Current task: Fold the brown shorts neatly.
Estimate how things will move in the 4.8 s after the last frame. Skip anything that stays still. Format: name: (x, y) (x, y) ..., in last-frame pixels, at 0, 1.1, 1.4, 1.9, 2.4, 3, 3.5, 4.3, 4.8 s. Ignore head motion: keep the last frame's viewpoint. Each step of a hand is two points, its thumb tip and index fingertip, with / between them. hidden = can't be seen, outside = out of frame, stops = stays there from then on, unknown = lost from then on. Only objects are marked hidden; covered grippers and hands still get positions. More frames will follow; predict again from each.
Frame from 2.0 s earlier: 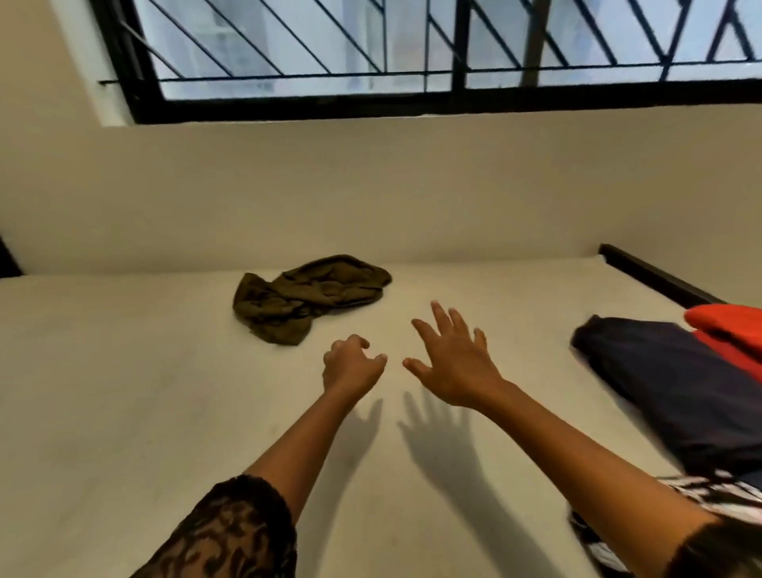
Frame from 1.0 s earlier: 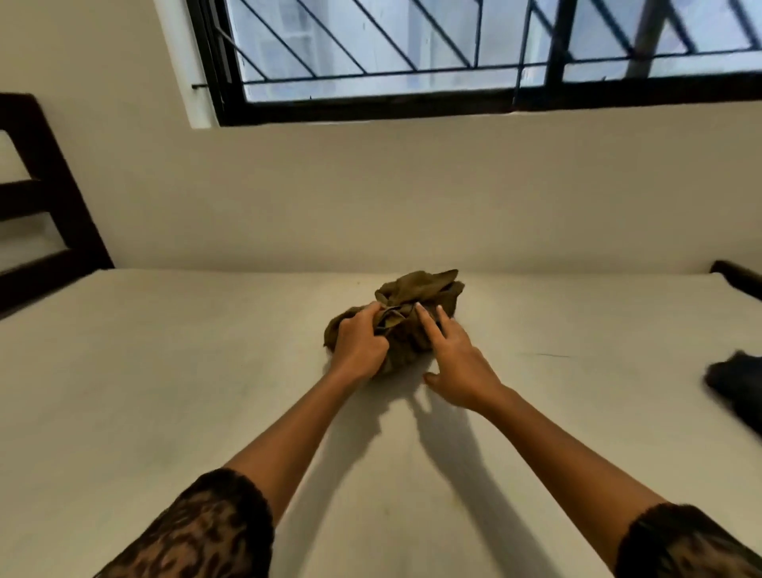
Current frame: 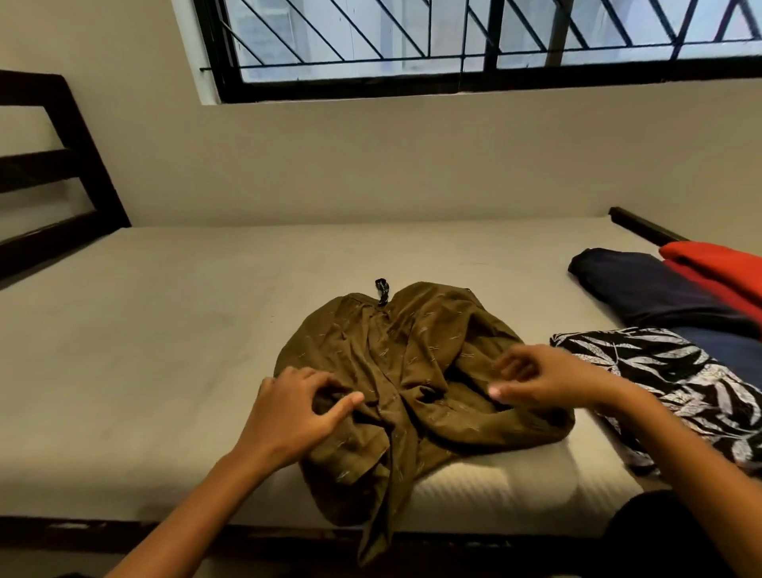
brown patterned shorts: (405, 381) (434, 376) (436, 381) (453, 394) (457, 399) (452, 406) (445, 401) (438, 401) (447, 413)
left hand: (361, 404)/(350, 379) (510, 441)/(518, 429) (573, 425)/(578, 395) (586, 522)/(562, 521) (599, 558)/(602, 489) (469, 499)/(465, 464) (296, 472)/(315, 442) (298, 438)/(299, 435) (229, 533)/(233, 466)
right hand: (483, 392)/(488, 369) (593, 386)/(591, 378) (555, 419)/(557, 393) (650, 370)/(671, 320) (732, 378)/(713, 363) (605, 385)/(600, 354) (403, 543)/(394, 489) (366, 552)/(372, 495) outside/(489, 523)

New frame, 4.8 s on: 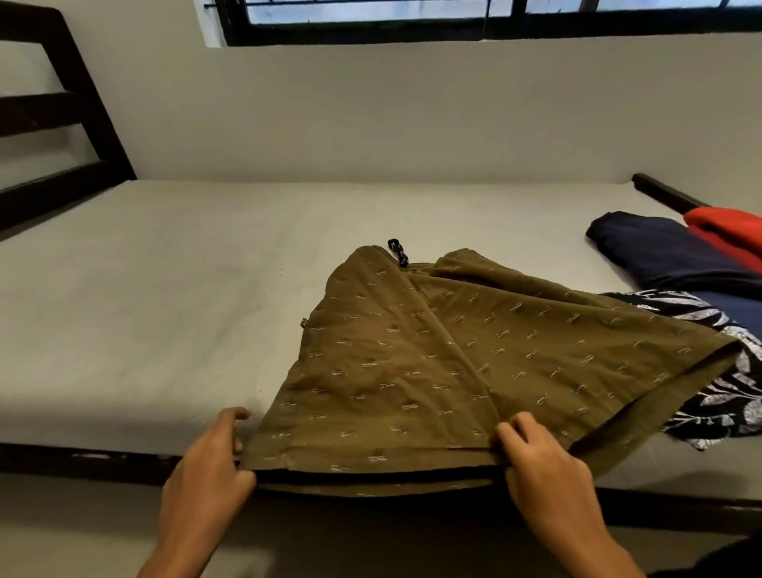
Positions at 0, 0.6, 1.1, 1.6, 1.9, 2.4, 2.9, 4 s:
brown patterned shorts: (458, 364) (448, 350) (425, 341) (439, 314) (454, 243) outside outside (541, 32)
left hand: (245, 464)/(247, 404) (347, 285)/(336, 273) (395, 262)/(393, 239) (414, 234)/(375, 236) (382, 133)/(344, 125) outside outside outside
right hand: (512, 522)/(495, 466) (455, 301)/(463, 297) (426, 255)/(429, 254) (463, 241)/(473, 233) (538, 128)/(575, 138) outside outside outside

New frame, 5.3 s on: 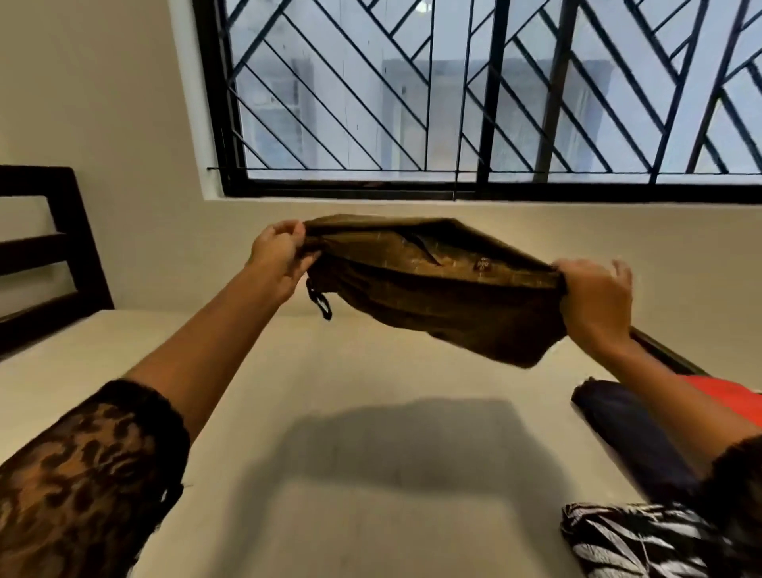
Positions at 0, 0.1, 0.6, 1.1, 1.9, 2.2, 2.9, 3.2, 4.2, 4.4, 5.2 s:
brown patterned shorts: (435, 284) (416, 315) (402, 509) (399, 516) (391, 513) (394, 516) (385, 523) (391, 524) (355, 521) stops
left hand: (303, 227)/(306, 222) (281, 297)/(288, 289) (260, 536)/(248, 516) (344, 466)/(339, 498) (347, 488)/(337, 438) (338, 456)/(317, 427) (432, 525)/(431, 493) (443, 562)/(433, 490) (426, 549)/(423, 500) (380, 543)/(374, 493) outside/(408, 506)
right hand: (565, 272)/(557, 276) (572, 355)/(544, 329) (535, 561)/(517, 522) (525, 518)/(522, 518) (443, 455)/(449, 415) (506, 489)/(494, 474) (511, 521)/(513, 511) (500, 508)/(536, 499) (423, 427)/(424, 411) (416, 463)/(424, 439) (420, 511)/(450, 481)

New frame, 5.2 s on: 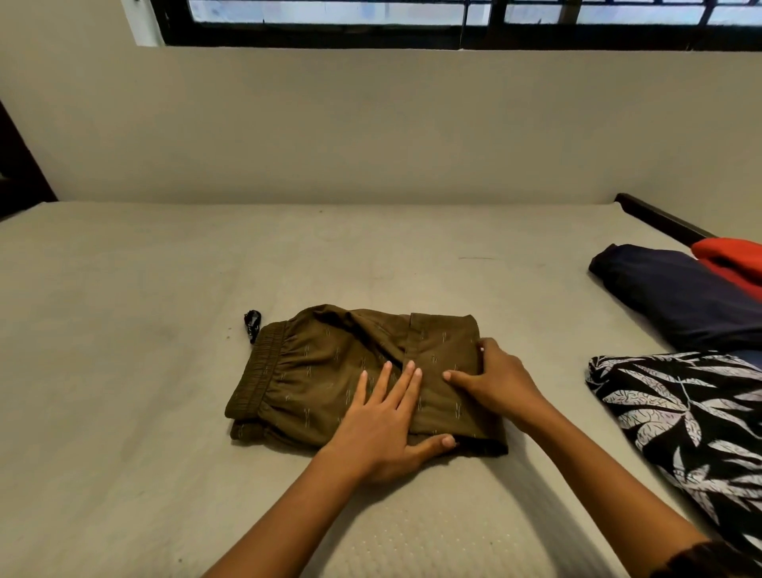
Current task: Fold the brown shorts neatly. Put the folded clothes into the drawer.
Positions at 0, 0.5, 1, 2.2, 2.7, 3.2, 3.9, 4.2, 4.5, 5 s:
brown patterned shorts: (367, 381) (434, 384) (396, 382) (395, 378) (591, 236) (603, 292) (596, 298) stops
left hand: (455, 444)/(425, 363) (536, 442)/(504, 375) (362, 313)/(375, 343) (386, 322)/(381, 331) (563, 208)/(561, 227) (587, 295)/(540, 292) (556, 286)/(537, 248) (578, 144)/(546, 96) outside unknown
right hand: (438, 369)/(468, 342) (533, 365)/(547, 317) (350, 373)/(332, 332) (385, 379)/(394, 309) (675, 285)/(707, 260) (684, 310)/(702, 277) (575, 313)/(599, 277) (582, 169)/(618, 126) outside unknown

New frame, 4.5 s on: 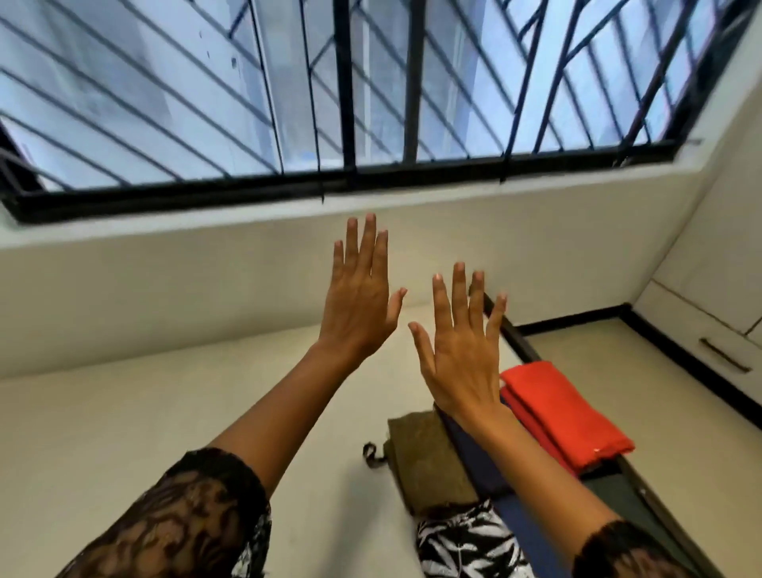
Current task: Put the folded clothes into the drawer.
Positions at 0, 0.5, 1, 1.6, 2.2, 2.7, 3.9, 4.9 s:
left hand: (403, 286)/(379, 228) outside unknown
right hand: (418, 315)/(447, 267) outside unknown

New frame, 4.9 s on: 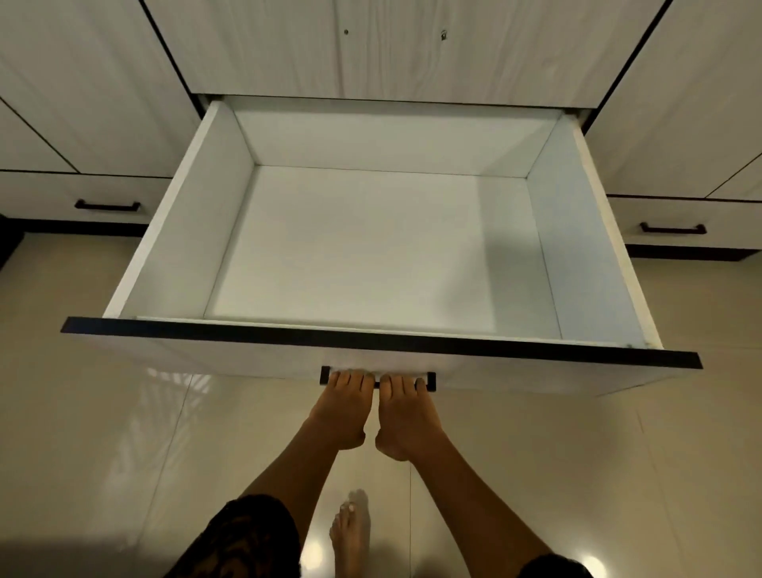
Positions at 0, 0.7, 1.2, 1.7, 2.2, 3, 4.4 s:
light wood drawer with black handle: (383, 280) (389, 279) (133, 412) stops
folded dark green and navy garment: hidden hidden hidden outside outside outside (247, 190)
left hand: (363, 417)/(375, 369) (299, 360)/(301, 370) outside outside outside outside (215, 213)/(228, 189)
right hand: (378, 423)/(384, 374) (321, 361)/(322, 348) outside outside outside outside (286, 183)/(269, 179)

